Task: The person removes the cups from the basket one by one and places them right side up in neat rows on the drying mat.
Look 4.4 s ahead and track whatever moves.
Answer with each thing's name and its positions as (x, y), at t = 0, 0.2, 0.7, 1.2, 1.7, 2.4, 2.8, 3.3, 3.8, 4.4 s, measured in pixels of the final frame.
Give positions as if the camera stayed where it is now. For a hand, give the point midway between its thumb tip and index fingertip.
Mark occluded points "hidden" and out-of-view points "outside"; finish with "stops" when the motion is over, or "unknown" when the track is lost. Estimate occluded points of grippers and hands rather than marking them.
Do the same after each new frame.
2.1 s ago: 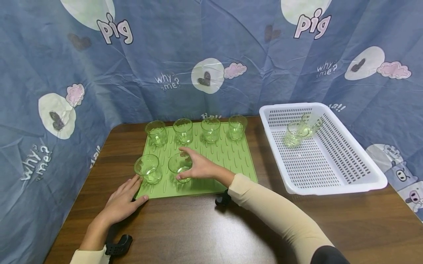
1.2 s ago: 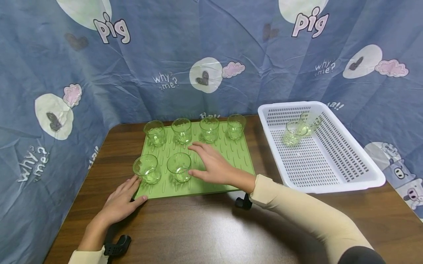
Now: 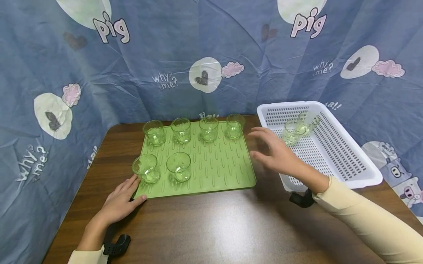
right hand: (243, 144) (256, 134) (269, 122) (274, 116) (284, 118) (287, 126) (286, 127) (284, 127) (283, 131) (281, 131)

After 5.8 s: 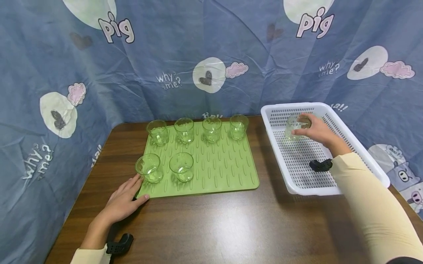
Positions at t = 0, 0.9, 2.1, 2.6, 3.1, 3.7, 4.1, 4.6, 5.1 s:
clear glass cup: (297, 128) (300, 112) (249, 133) (236, 145) (226, 151) (219, 158) (216, 162) stops
right hand: (288, 123) (289, 108) (240, 132) (225, 142) (216, 148) (209, 154) (207, 158) stops

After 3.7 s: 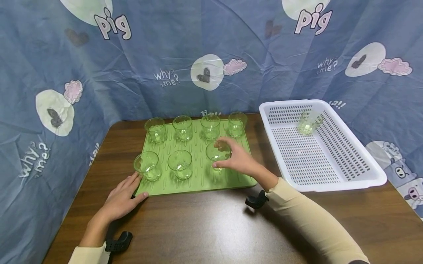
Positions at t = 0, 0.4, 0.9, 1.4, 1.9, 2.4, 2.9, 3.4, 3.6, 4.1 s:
right hand: (208, 151) (205, 155) (205, 156) (204, 157) (204, 156) (205, 153) (215, 140) (237, 123) (252, 116) (262, 110)

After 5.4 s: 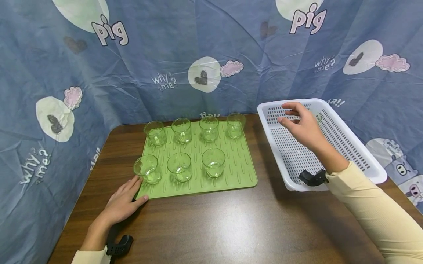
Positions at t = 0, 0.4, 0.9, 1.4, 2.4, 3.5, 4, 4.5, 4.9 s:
clear glass cup: (306, 122) (306, 122) (306, 122) (306, 122) (305, 122) (300, 123) (299, 124) (302, 120) (305, 110)
right hand: (274, 112) (276, 112) (284, 114) (297, 112) (306, 116) (298, 119) (295, 118) (298, 114) (300, 102)

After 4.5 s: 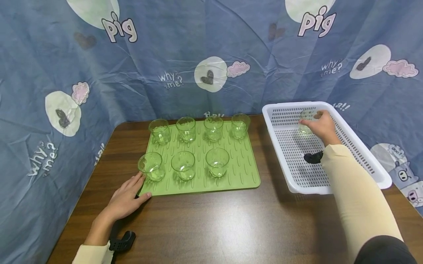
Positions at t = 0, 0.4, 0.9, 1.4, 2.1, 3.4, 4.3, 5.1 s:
clear glass cup: (308, 122) (311, 112) (312, 111) (304, 111) (295, 113) (260, 134) (248, 153) (245, 162)
right hand: (303, 116) (306, 105) (304, 103) (294, 104) (285, 107) (248, 129) (238, 146) (236, 157)

